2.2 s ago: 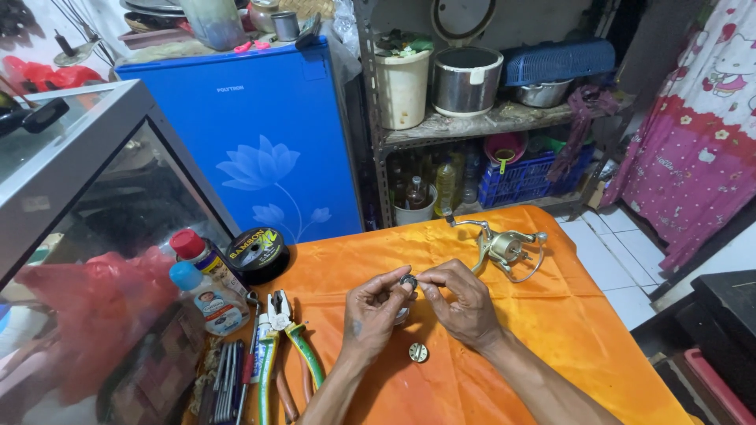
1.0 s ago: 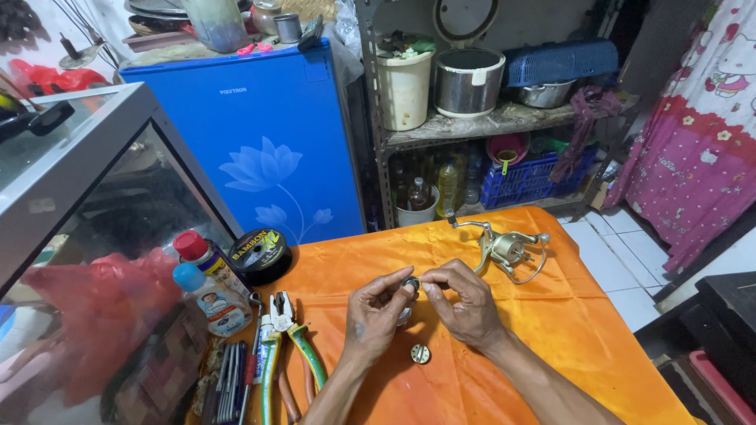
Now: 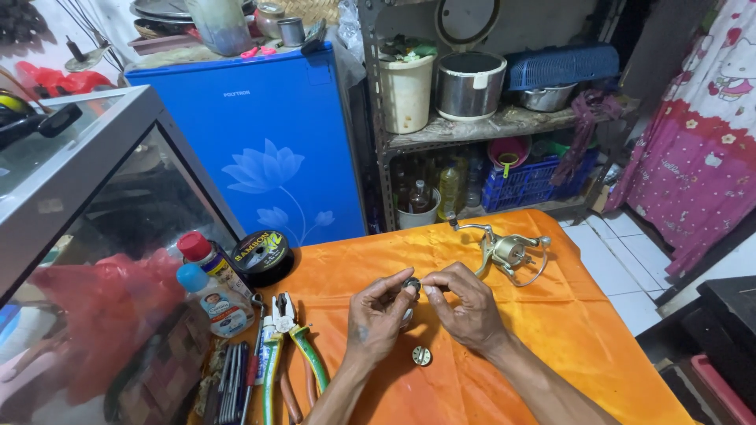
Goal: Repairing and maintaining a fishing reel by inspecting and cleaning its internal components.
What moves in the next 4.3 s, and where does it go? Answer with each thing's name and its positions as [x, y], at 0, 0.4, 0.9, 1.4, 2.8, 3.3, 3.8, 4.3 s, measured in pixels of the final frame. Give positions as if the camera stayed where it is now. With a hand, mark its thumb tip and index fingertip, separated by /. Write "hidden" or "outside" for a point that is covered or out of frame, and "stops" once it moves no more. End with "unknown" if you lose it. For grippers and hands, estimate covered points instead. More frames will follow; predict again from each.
small round black reel part: [412, 284] [412, 286] [412, 285] [412, 286] [424, 300] [426, 302] [405, 282] [403, 276]
thin metal wire: [422, 283] [422, 281] [422, 281] [421, 280] [427, 270] [434, 266] [431, 268] [427, 270]
left hand: [413, 290]/[413, 269] [413, 290]/[414, 271] [413, 291]/[414, 271] [413, 292]/[413, 270] [424, 304]/[421, 267] [426, 305]/[429, 274] [405, 284]/[406, 264] [403, 283]/[399, 260]
right hand: [427, 288]/[423, 283] [429, 286]/[424, 279] [429, 285]/[423, 280] [429, 285]/[423, 279] [433, 280]/[427, 268] [436, 275]/[433, 260] [434, 271]/[438, 269] [432, 275]/[430, 269]

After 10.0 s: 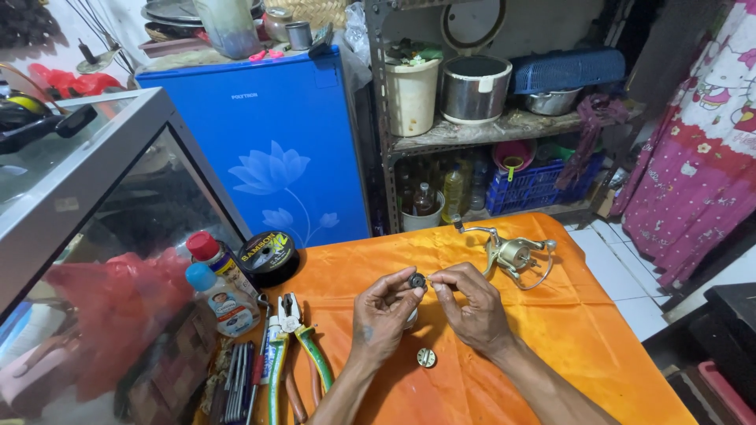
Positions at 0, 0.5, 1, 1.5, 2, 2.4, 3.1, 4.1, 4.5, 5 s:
small round black reel part: [417, 281] [417, 280] [415, 279] [412, 279] [409, 277] [414, 279] [416, 281] [439, 302] stops
thin metal wire: [430, 281] [429, 280] [431, 279] [435, 273] [439, 268] [429, 282] [430, 281] [445, 270] stops
left hand: [421, 293]/[415, 269] [422, 292]/[415, 270] [420, 291]/[414, 267] [418, 290]/[411, 266] [412, 286]/[408, 265] [418, 292]/[412, 267] [420, 292]/[414, 268] [439, 312]/[440, 290] [436, 308]/[438, 284] [441, 312]/[442, 286]
right hand: [438, 285]/[431, 278] [437, 285]/[431, 279] [439, 283]/[434, 277] [452, 269]/[451, 240] [442, 279]/[444, 261] [438, 287]/[432, 281] [439, 284]/[434, 282] [449, 274]/[446, 269] stops

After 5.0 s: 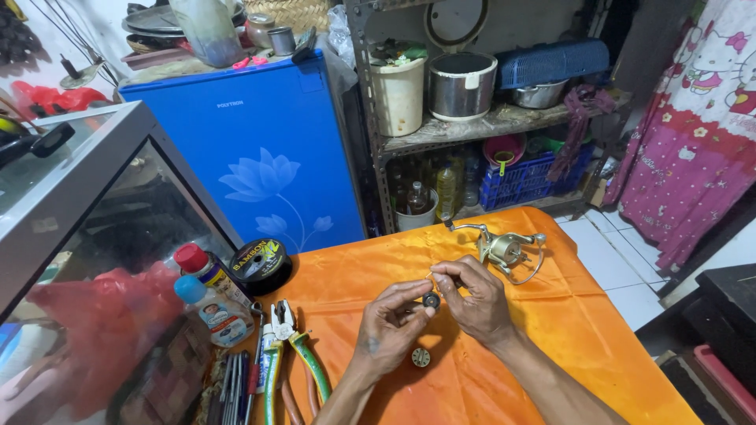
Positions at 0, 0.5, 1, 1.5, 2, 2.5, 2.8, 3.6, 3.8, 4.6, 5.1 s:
small round black reel part: [431, 301] [416, 291] [423, 299] [422, 298] [424, 303] [424, 300] [420, 291] [412, 283] [415, 285] stops
left hand: [432, 312]/[432, 286] [417, 302]/[417, 278] [424, 310]/[427, 288] [422, 309]/[425, 287] [423, 314]/[426, 291] [425, 313]/[428, 287] [421, 305]/[418, 280] [416, 295]/[412, 272] [419, 298]/[414, 275] stops
right hand: [440, 276]/[434, 268] [440, 272]/[438, 267] [440, 278]/[427, 273] [449, 272]/[440, 273] [427, 284]/[423, 262] [447, 263]/[439, 265] [438, 266]/[440, 265] [433, 275]/[438, 273] [435, 276]/[441, 275] [432, 284]/[426, 268] [432, 285]/[429, 283]

